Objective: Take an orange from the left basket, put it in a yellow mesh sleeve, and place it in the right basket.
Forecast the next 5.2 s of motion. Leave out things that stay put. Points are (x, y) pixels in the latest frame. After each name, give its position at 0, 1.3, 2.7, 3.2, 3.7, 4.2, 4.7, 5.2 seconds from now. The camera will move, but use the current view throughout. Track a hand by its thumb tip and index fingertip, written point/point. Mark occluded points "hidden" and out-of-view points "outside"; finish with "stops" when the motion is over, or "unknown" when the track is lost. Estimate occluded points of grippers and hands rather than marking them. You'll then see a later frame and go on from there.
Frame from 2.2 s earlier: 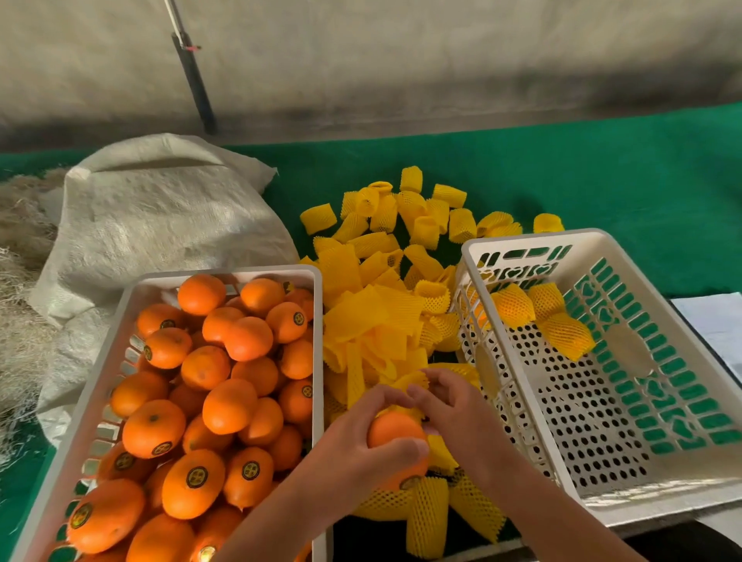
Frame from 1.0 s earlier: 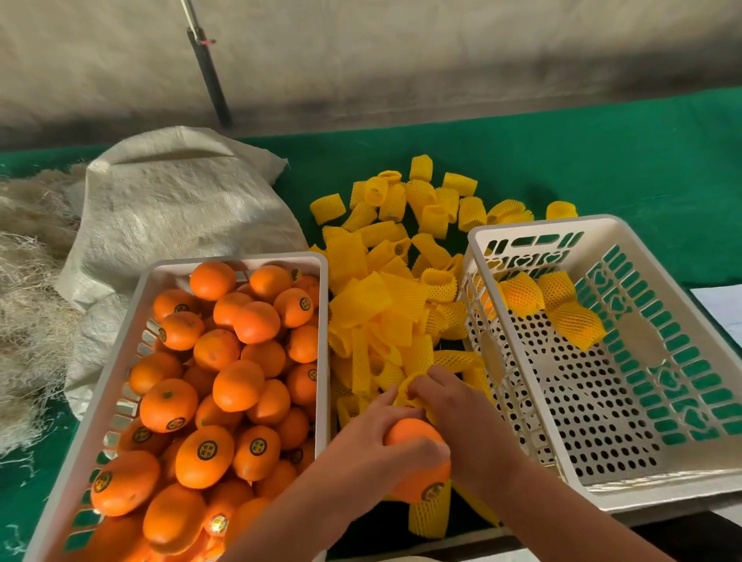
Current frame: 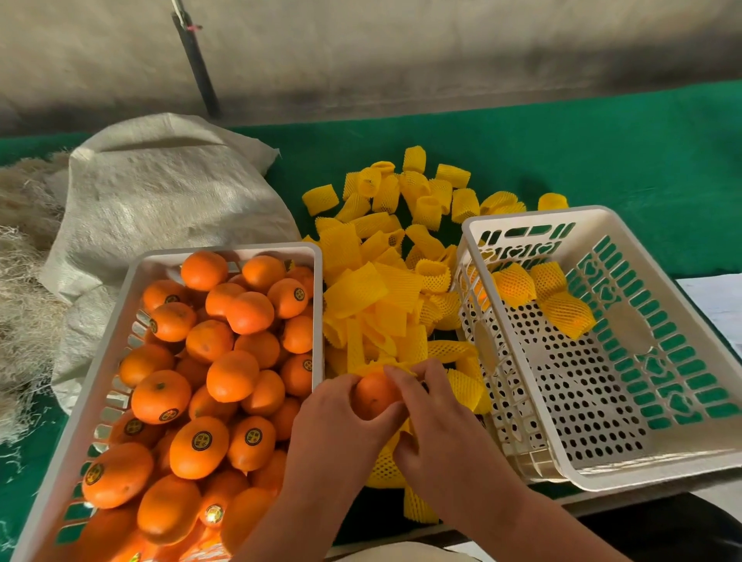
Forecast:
orange: (377, 397) (417, 363) (596, 337) (575, 358) stops
yellow mesh sleeve: (394, 377) (412, 368) (596, 337) (575, 360) stops
orange: (232, 375) (232, 375) (232, 375) (232, 375) (232, 375) (234, 373) (281, 381) (395, 449)
yellow mesh sleeve: hidden hidden (440, 410) (440, 410) (440, 410) (440, 410) (447, 411) (409, 390)
left hand: (412, 403)/(379, 381) (362, 388)/(353, 364) (391, 402)/(348, 377) (375, 417)/(354, 371) (291, 395)/(295, 373) (262, 387)/(232, 347) (308, 391)/(280, 347) (424, 466)/(415, 401)
right hand: (392, 433)/(382, 368) (394, 389)/(432, 313) (587, 350)/(605, 331) (505, 331)/(514, 305) (407, 404)/(406, 380) (408, 415)/(403, 400) (446, 442)/(440, 417) (405, 399)/(398, 402)

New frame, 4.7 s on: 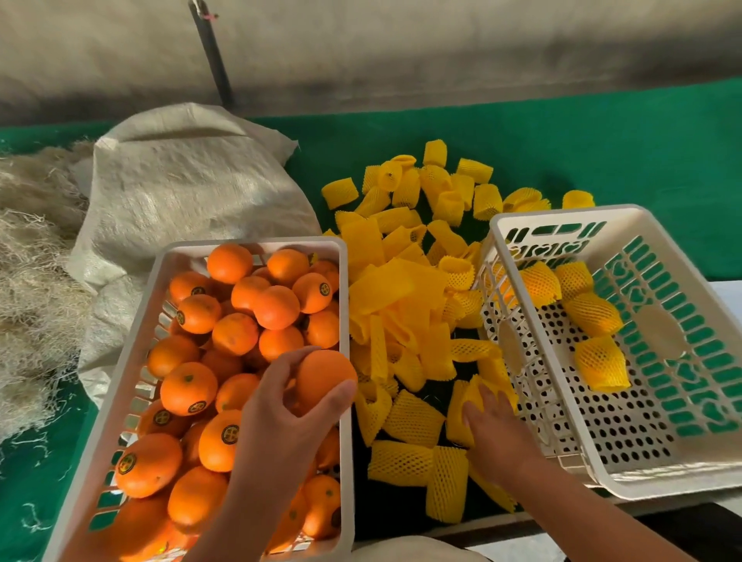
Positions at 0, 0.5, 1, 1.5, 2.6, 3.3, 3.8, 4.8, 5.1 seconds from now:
orange: (325, 380) (435, 451) (436, 465) (453, 482) (423, 425) (438, 405) (452, 408) (580, 329) (564, 319)
yellow mesh sleeve: (468, 410) (437, 389) (428, 413) (439, 419) (442, 407) (437, 400) (444, 409) (578, 332) (562, 320)
left hand: (348, 391)/(314, 344) (465, 471)/(451, 403) (463, 457)/(459, 415) (488, 475)/(475, 433) (459, 444)/(413, 390) (449, 452)/(408, 386) (447, 399)/(448, 391) (382, 431)/(364, 367) (381, 437)/(359, 400)
right hand: (470, 443)/(464, 417) (437, 399)/(429, 403) (435, 429)/(420, 426) (447, 439)/(430, 425) (434, 473)/(430, 406) (415, 428)/(466, 357) (428, 449)/(459, 348) (562, 327)/(597, 314) (554, 320)/(579, 305)

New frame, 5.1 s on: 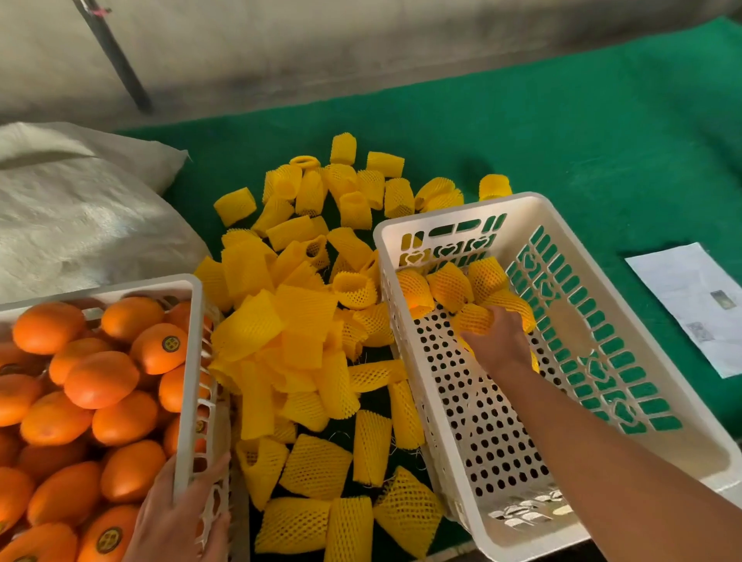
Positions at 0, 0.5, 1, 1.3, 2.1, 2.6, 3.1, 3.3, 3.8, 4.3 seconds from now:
orange: (133, 470) (133, 470) (133, 470) (133, 470) (136, 466) (187, 470) (262, 505) (270, 498) (261, 515) (241, 466)
yellow mesh sleeve: (336, 385) (336, 385) (336, 385) (336, 385) (336, 385) (329, 371) (291, 417) (291, 415) (299, 416) (284, 425)
left hand: (232, 528)/(219, 475) (225, 538)/(220, 474) (227, 507)/(177, 439) (126, 503)/(109, 465) (157, 487)/(116, 451) (196, 496)/(163, 437) (241, 538)/(275, 471) (246, 528)/(278, 456) outside/(274, 477) (247, 494)/(222, 442)
right hand: (461, 330)/(489, 308) (475, 335)/(501, 310) (416, 383)/(423, 363) (422, 389)/(424, 372) (397, 388)/(428, 356) (277, 419)/(282, 380) (284, 415)/(286, 419) (290, 432)/(266, 423) (302, 441)/(298, 400) (263, 490)/(261, 434)

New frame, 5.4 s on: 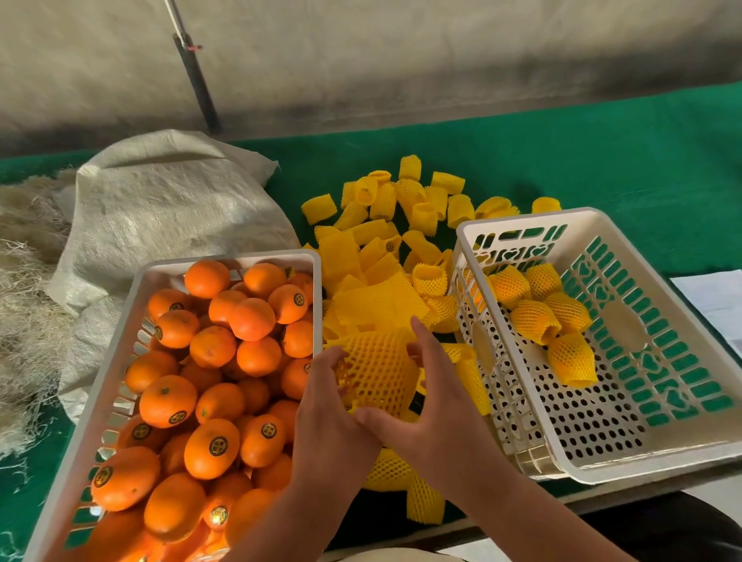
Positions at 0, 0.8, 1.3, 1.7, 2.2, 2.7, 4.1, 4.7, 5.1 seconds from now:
orange: (377, 373) (386, 374) (393, 387) (421, 376) (595, 346) (620, 386) (623, 395) stops
yellow mesh sleeve: (377, 371) (390, 372) (393, 388) (420, 382) (591, 348) (618, 389) (623, 395) stops
orange: (252, 319) (252, 319) (252, 319) (252, 319) (252, 319) (252, 319) (252, 318) (338, 378) (368, 416)
left hand: (387, 402)/(350, 353) (399, 408)/(369, 353) (384, 357)/(394, 357) (403, 349)/(403, 337) (399, 427)/(380, 425) (400, 419)/(379, 425) (275, 333)/(239, 295) (368, 398)/(329, 348) (392, 445)/(371, 388)
right hand: (357, 420)/(414, 314) (377, 378)/(417, 331) (384, 409)/(411, 326) (421, 370)/(427, 344) (580, 341)/(612, 326) (615, 393)/(631, 375) (513, 370)/(516, 358) (406, 403)/(401, 398) (407, 409)/(394, 400)

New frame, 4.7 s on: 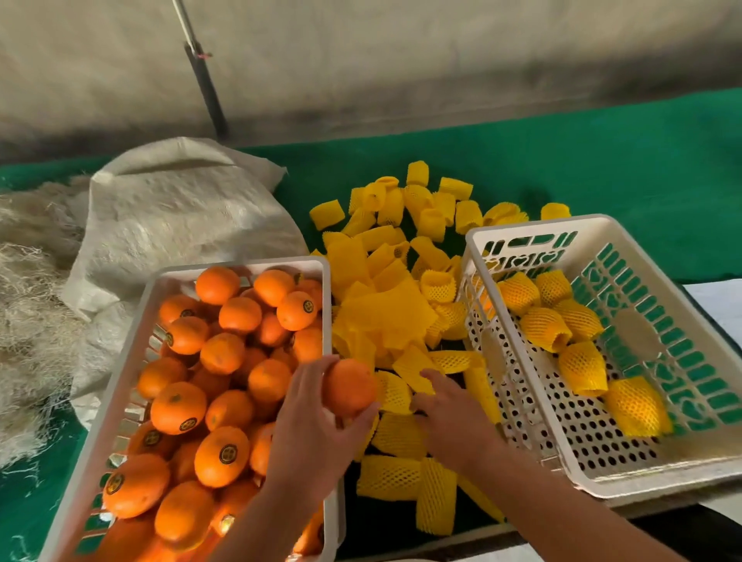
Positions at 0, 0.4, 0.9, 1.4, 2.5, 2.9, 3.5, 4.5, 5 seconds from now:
orange: (349, 387) (377, 425) (390, 474) hidden (408, 405) (406, 410) (394, 394) (440, 387) (442, 387)
yellow mesh sleeve: (392, 393) (396, 395) (406, 413) (407, 396) (425, 377) (425, 377) (396, 391) (436, 387) (438, 389)
left hand: (380, 408)/(340, 357) (403, 456)/(381, 397) (372, 483)/(406, 430) (386, 428)/(393, 411) (443, 423)/(409, 385) (437, 430)/(400, 382) (397, 415)/(362, 361) (420, 411)/(411, 373) (411, 401)/(413, 385)
right hand: (416, 411)/(410, 406) (416, 417)/(403, 408) (417, 415)/(417, 421) (425, 404)/(422, 401) (415, 423)/(413, 372) (412, 436)/(413, 386) (398, 436)/(423, 346) (422, 402)/(455, 340) (428, 413)/(457, 339)

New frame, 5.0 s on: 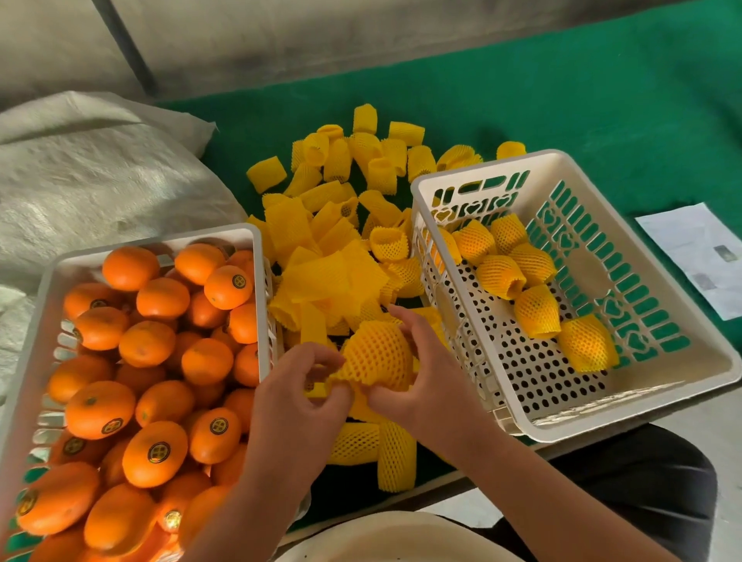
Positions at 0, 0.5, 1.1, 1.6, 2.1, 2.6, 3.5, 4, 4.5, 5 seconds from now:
orange: (378, 357) (418, 308) (464, 267) (465, 287) stops
yellow mesh sleeve: (374, 359) (416, 313) (464, 269) (465, 287) stops
orange: (206, 362) (206, 362) (206, 362) (206, 362) (206, 362) (204, 357) (337, 427) (277, 338) (342, 355) (322, 361)
yellow mesh sleeve: hidden hidden (366, 360) (366, 360) (366, 360) (372, 357) (338, 365) (350, 358) (379, 351) (344, 333)
left hand: (345, 376)/(345, 359) (400, 304)/(401, 296) (342, 374)/(305, 361) (330, 385)/(313, 368) (216, 366)/(207, 339) (224, 371)/(199, 329) (356, 450)/(354, 391) (263, 311)/(287, 318) (361, 349)/(327, 329) (354, 359)/(309, 328)
right hand: (361, 388)/(392, 304) (416, 322)/(434, 263) (456, 277)/(471, 251) (468, 259)/(477, 246) (330, 362)/(329, 340) (374, 383)/(365, 363) (327, 362)/(314, 355) (375, 413)/(325, 382) (365, 377)/(359, 327) (341, 420)/(321, 354)

